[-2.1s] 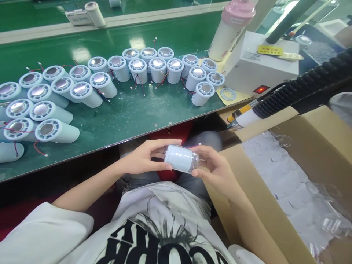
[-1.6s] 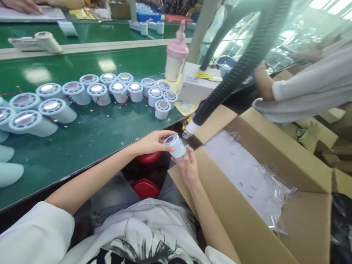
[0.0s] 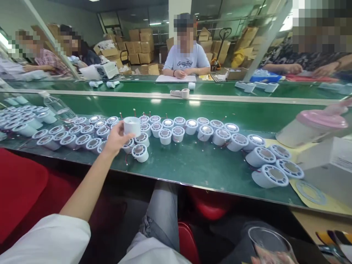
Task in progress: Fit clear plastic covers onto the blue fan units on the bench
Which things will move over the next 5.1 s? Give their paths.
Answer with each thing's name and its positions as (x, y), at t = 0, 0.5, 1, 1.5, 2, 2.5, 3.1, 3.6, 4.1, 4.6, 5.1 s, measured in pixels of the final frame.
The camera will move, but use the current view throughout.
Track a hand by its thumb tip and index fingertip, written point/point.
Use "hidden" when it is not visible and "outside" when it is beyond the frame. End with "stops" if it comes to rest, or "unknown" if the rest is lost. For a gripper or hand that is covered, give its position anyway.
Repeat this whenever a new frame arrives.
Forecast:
clear plastic cover: hidden hidden hidden (236, 231) (243, 237) (242, 244) (244, 244) (247, 252) (244, 252) (246, 256) (243, 247)
light blue fan unit: (166, 136) (166, 136) (168, 145) (205, 231) (221, 228) (230, 233) (239, 239) (242, 247) (242, 249) (243, 251) (240, 243)
left hand: (139, 134)/(133, 124) (134, 124)/(127, 114) (171, 150)/(166, 140) (223, 226)/(214, 230) (229, 243)/(232, 225) (226, 256)/(241, 225) (228, 259)/(246, 220) outside/(250, 229) outside/(251, 233) outside/(252, 233) (231, 262)/(248, 229)

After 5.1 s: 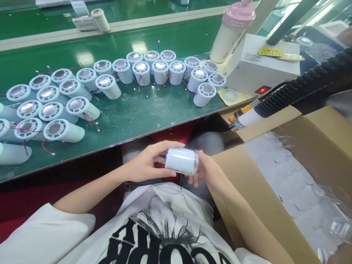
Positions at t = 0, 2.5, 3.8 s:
clear plastic cover: (184, 161) (152, 29) (152, 29)
light blue fan unit: (180, 161) (151, 27) (151, 27)
light blue fan unit: (108, 87) (143, 130) (176, 152)
clear plastic cover: hidden (197, 158) (183, 154)
left hand: (176, 177)/(185, 147) (138, 116)/(148, 124) (175, 162)/(180, 139)
right hand: (195, 150)/(186, 162) (194, 166)/(189, 146) (186, 165)/(183, 151)

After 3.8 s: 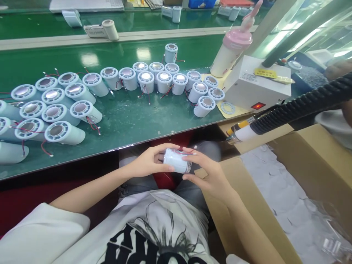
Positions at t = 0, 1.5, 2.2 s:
light blue fan unit: (176, 161) (182, 170) (184, 168)
clear plastic cover: (182, 163) (186, 171) (188, 169)
left hand: (174, 171)/(180, 148) (173, 187)/(188, 155) (180, 184)/(190, 154)
right hand: (184, 175)/(183, 160) (196, 157)/(189, 165) (203, 156)/(180, 168)

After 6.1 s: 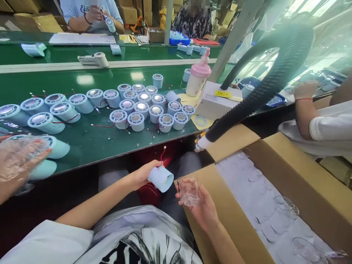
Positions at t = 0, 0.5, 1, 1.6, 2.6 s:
light blue fan unit: (161, 178) (166, 193) (176, 186) stops
clear plastic cover: (189, 192) (186, 176) (183, 188) (184, 188) (187, 190)
left hand: (164, 162)/(165, 173) (175, 184)/(176, 187) (178, 205)/(184, 174) (179, 203)/(186, 171) (173, 206)/(182, 172)
right hand: (198, 183)/(184, 181) (184, 186)/(177, 179) (191, 181)/(191, 192) (187, 203)/(188, 184) (191, 204)/(193, 182)

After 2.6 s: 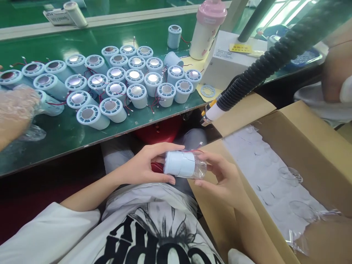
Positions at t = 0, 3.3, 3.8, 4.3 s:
light blue fan unit: (173, 60) (169, 28) (141, 141) (152, 184)
left hand: (175, 183)/(185, 148) (171, 29)/(169, 36) (138, 114)/(147, 138) (168, 171)/(165, 177)

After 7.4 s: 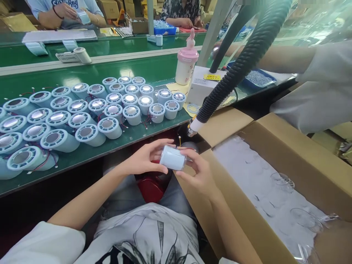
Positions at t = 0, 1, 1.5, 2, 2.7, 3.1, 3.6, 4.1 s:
light blue fan unit: (172, 158) (165, 174) (164, 180) (163, 183) (162, 184) (167, 179) (165, 180) (164, 183)
clear plastic cover: (178, 159) (171, 175) (170, 181) (168, 183) (168, 185) (171, 179) (167, 181) (166, 183)
left hand: (168, 172)/(173, 143) (159, 194)/(168, 160) (156, 199)/(170, 165) (155, 203)/(169, 168) (154, 204)/(168, 166) (160, 196)/(173, 167) (160, 194)/(168, 164) (157, 199)/(167, 162)
right hand: (177, 172)/(180, 154) (173, 191)/(176, 169) (173, 194)/(175, 170) (174, 180)/(174, 174) (175, 167)/(166, 181) (180, 163)/(169, 184) (177, 188)/(173, 173) (172, 196)/(169, 172)

